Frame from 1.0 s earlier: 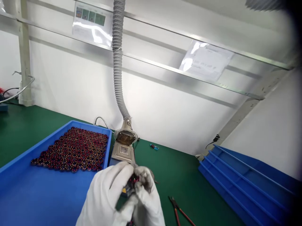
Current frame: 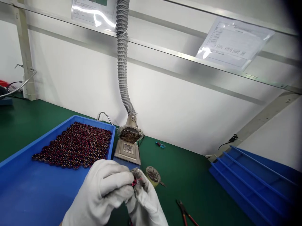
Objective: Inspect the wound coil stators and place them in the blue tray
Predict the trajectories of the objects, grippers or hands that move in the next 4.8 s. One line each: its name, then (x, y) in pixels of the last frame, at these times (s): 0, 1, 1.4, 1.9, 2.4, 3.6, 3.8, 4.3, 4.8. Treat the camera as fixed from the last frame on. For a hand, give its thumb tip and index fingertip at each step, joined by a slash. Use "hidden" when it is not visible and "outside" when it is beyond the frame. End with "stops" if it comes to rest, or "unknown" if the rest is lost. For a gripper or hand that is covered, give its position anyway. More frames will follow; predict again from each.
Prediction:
wound coil stator: (133, 183) (125, 187) (129, 183) (128, 179) (120, 190) (126, 186) (128, 187) (125, 188) (128, 187)
flat metal scraper: hidden hidden hidden hidden hidden hidden hidden (133, 214) (140, 216)
left hand: (128, 190)/(135, 181) (108, 166)/(113, 174) (125, 190)/(136, 175) (120, 188)/(127, 169) (115, 173)/(118, 177) (115, 183)/(120, 173) (118, 184)/(124, 187) (127, 173)/(130, 173) (119, 173)/(116, 169)
right hand: (134, 168)/(132, 171) (131, 179)/(126, 173) (135, 182)/(130, 176) (134, 181)/(126, 173) (127, 189)/(123, 178) (129, 178)/(130, 175) (131, 177)/(133, 175) (122, 188)/(125, 197) (122, 191)/(132, 205)

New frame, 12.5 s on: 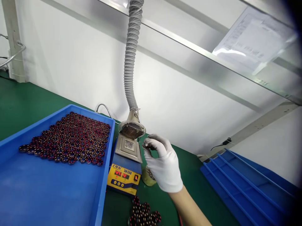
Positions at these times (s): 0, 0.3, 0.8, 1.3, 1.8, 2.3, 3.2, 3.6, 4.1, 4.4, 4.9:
wound coil stator: (148, 144) (148, 166) outside outside (74, 180) hidden hidden hidden hidden hidden hidden
wound coil stator: hidden hidden hidden hidden hidden hidden (139, 205) (153, 198) (150, 209) (139, 191) (136, 198)
flat metal scraper: hidden (162, 180) outside outside (120, 199) (125, 167) hidden hidden (176, 204) hidden hidden
right hand: (148, 146)/(145, 142) (143, 171)/(153, 174) outside outside (74, 185)/(71, 183) (118, 168)/(116, 162) outside/(145, 180) (153, 193)/(141, 174) (159, 201)/(157, 207) (150, 183)/(144, 172) (139, 185)/(135, 182)

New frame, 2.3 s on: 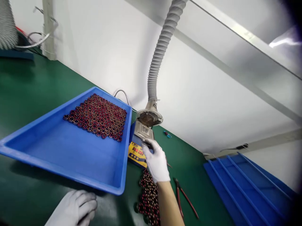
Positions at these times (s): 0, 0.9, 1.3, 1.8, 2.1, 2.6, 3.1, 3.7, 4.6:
wound coil stator: hidden (169, 166) (182, 163) (180, 168) (170, 158) (169, 161) (168, 162) (156, 156) (172, 162)
flat metal scraper: (147, 144) hidden hidden (200, 169) hidden hidden hidden hidden hidden
left hand: (93, 208)/(97, 206) (151, 205)/(148, 174) (180, 163)/(190, 157) (180, 164)/(182, 161) (168, 156)/(175, 152) (176, 152)/(171, 157) (169, 159)/(176, 160) (162, 145)/(168, 146) (175, 166)/(185, 161)
right hand: (142, 143)/(139, 139) (182, 177)/(172, 153) (181, 161)/(169, 149) (189, 164)/(184, 169) (177, 155)/(171, 148) (168, 155)/(163, 153) (171, 163)/(164, 152) (161, 153)/(155, 151) (180, 163)/(168, 151)

